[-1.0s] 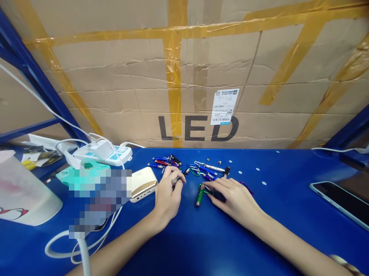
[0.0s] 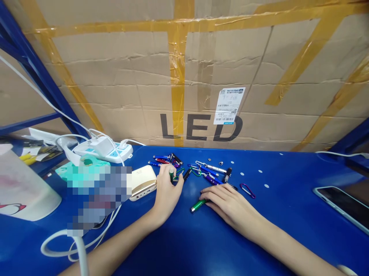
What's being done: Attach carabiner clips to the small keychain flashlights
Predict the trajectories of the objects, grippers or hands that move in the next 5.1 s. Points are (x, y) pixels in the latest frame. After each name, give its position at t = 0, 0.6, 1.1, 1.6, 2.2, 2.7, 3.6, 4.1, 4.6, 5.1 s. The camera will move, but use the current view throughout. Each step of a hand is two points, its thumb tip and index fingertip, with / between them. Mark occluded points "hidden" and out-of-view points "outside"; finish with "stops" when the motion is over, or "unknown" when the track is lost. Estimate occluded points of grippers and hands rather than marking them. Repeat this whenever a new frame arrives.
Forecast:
green keychain flashlight: (172, 177) (176, 176) (176, 176) (175, 176) (172, 176) (171, 177) (170, 180) (177, 182) (176, 182) (181, 185)
green flashlight with green carabiner: (179, 173) (180, 180) (179, 182) (181, 182) (180, 179) (181, 177) (183, 178) (190, 184) (192, 184) (196, 183)
left hand: (178, 174)/(176, 178) (181, 184)/(180, 175) (173, 186)/(180, 176) (177, 184)/(180, 175) (184, 177)/(177, 177) (184, 176)/(176, 177) (185, 177)/(176, 181) (188, 183)/(184, 185) (188, 181)/(183, 183) (188, 182)/(184, 189)
right hand: (208, 200)/(200, 201) (208, 201)/(200, 201) (209, 201)/(200, 200) (209, 203)/(203, 200) (210, 203)/(203, 201) (211, 203)/(203, 202) (210, 203)/(202, 199) (209, 199)/(200, 184) (209, 203)/(202, 199) (209, 209)/(197, 205)

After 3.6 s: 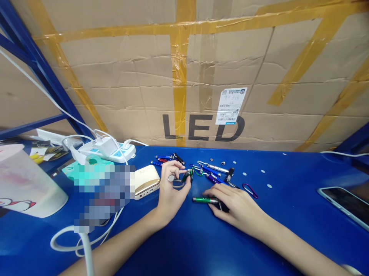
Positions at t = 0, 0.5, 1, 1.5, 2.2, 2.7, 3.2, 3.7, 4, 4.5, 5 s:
green keychain flashlight: (172, 179) (180, 181) (179, 181) (183, 184) (186, 187) (188, 188) (190, 190) (198, 199) (198, 201) (203, 198) (210, 203)
green flashlight with green carabiner: (185, 177) (192, 183) stops
black keychain flashlight: (229, 176) (229, 176) (229, 176) (229, 176) (229, 176) (233, 174) (241, 175) stops
small silver flashlight cap: hidden hidden hidden hidden hidden hidden hidden (205, 196) (204, 200) (209, 196) (215, 204)
left hand: (187, 176)/(179, 180) (191, 182)/(187, 184) (190, 180)/(185, 182) (190, 181)/(187, 187) (192, 185)/(190, 191) (194, 188)/(192, 192) (196, 190)/(193, 193) (203, 198)/(204, 203) (202, 200)/(202, 205) (204, 201)/(207, 198) (209, 203)/(216, 204)
right hand: (212, 202)/(204, 198) (211, 198)/(202, 183) (212, 202)/(204, 199) (211, 208)/(199, 204) (230, 169)/(224, 160) (229, 170)/(225, 172) (233, 174)/(230, 174) (209, 194)/(204, 196) (204, 200)/(204, 202) (215, 198)/(210, 197) (216, 203)/(216, 211)

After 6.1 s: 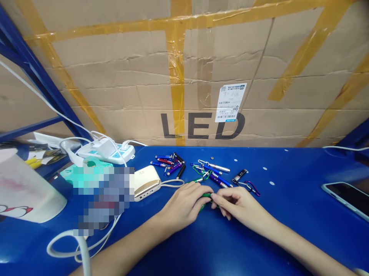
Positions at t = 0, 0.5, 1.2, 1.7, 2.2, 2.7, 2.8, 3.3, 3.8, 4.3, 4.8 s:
green keychain flashlight: (206, 196) (202, 191) (208, 204) (209, 204) (202, 191) (206, 197) (206, 198) (205, 202) (207, 202) (206, 198) (205, 195)
small silver flashlight cap: (211, 196) (208, 193) (216, 206) (213, 199) (209, 192) (212, 198) (214, 200) (213, 199) hidden hidden hidden
left hand: (208, 198)/(213, 196) (206, 194)/(209, 193) (212, 206)/(212, 210) (215, 207)/(217, 207) (207, 194)/(210, 192) (209, 198)/(214, 199) (210, 201)/(215, 200) (211, 203)/(208, 208) (210, 203)/(207, 209) (210, 199)/(214, 198) (208, 196)/(213, 195)
right hand: (209, 197)/(214, 211) (225, 193)/(210, 191) (220, 205)/(220, 209) (218, 205)/(220, 217) (221, 192)/(215, 184) (221, 196)/(215, 196) (221, 197)/(216, 199) (213, 199)/(216, 205) (212, 199)/(219, 208) (211, 194)/(214, 211) (226, 195)/(215, 195)

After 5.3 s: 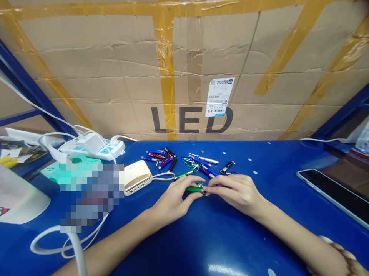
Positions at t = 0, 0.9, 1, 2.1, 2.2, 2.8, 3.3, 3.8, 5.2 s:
green keychain flashlight: (195, 189) (197, 193) (197, 191) (193, 185) (194, 185) (194, 189) (198, 195) (199, 196) (197, 192)
left hand: (202, 193)/(206, 185) (201, 194)/(206, 190) (200, 193)/(206, 189) (196, 186)/(201, 185) (197, 186)/(201, 185) (200, 192)/(205, 176) (202, 198)/(210, 187) (202, 198)/(206, 194) (202, 196)/(207, 192)
right hand: (213, 187)/(206, 190) (204, 189)/(207, 195) (203, 188)/(206, 195) (202, 181)/(204, 196) (202, 180)/(205, 192) (205, 188)/(205, 191) (210, 192)/(210, 201) (201, 198)/(213, 212) (212, 188)/(207, 191)

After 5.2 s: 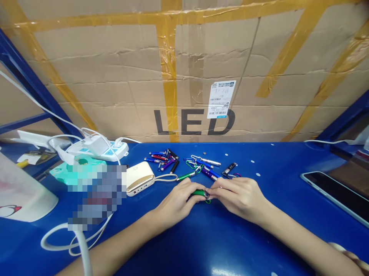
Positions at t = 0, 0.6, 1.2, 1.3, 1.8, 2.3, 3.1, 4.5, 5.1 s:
green keychain flashlight: (199, 193) (198, 193) (199, 193) (199, 194) (201, 195) (195, 185) (198, 189) (202, 197) (201, 195)
small silver flashlight cap: (206, 194) (206, 191) (208, 193) (208, 193) (205, 189) (203, 184) (206, 189) hidden hidden
left hand: (205, 197)/(209, 193) (206, 195)/(206, 187) (202, 194)/(207, 191) (202, 195)/(208, 194) (200, 195)/(209, 194) (196, 186)/(203, 184) (200, 190)/(207, 188) (202, 198)/(212, 193) (202, 196)/(208, 190)
right hand: (214, 189)/(209, 193) (209, 187)/(206, 191) (210, 190)/(210, 192) (211, 190)/(210, 193) (202, 195)/(211, 212) (209, 187)/(205, 182) (210, 189)/(209, 188) (203, 197)/(209, 211) (206, 189)/(216, 205)

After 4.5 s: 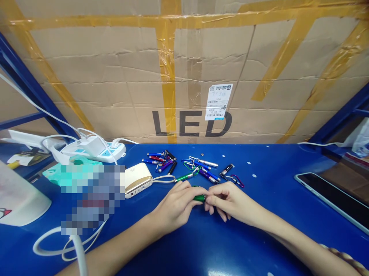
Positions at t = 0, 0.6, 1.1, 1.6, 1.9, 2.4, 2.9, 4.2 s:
green keychain flashlight: (199, 198) (199, 196) (193, 187) (194, 193) (196, 196) (199, 200) stops
small silver flashlight cap: hidden hidden (201, 186) (204, 193) (204, 196) hidden hidden hidden
left hand: (200, 199)/(210, 194) (200, 197)/(206, 192) (195, 189)/(201, 185) (198, 193)/(202, 193) (199, 197)/(200, 200) (199, 199)/(201, 205) (201, 198)/(205, 198) (200, 198)/(209, 194)
right hand: (201, 198)/(206, 212) (204, 190)/(213, 206) (206, 186)/(204, 183) (210, 191)/(206, 192) (208, 192)/(208, 197) (205, 198)/(210, 206) (198, 195)/(212, 204) (198, 200)/(209, 207)

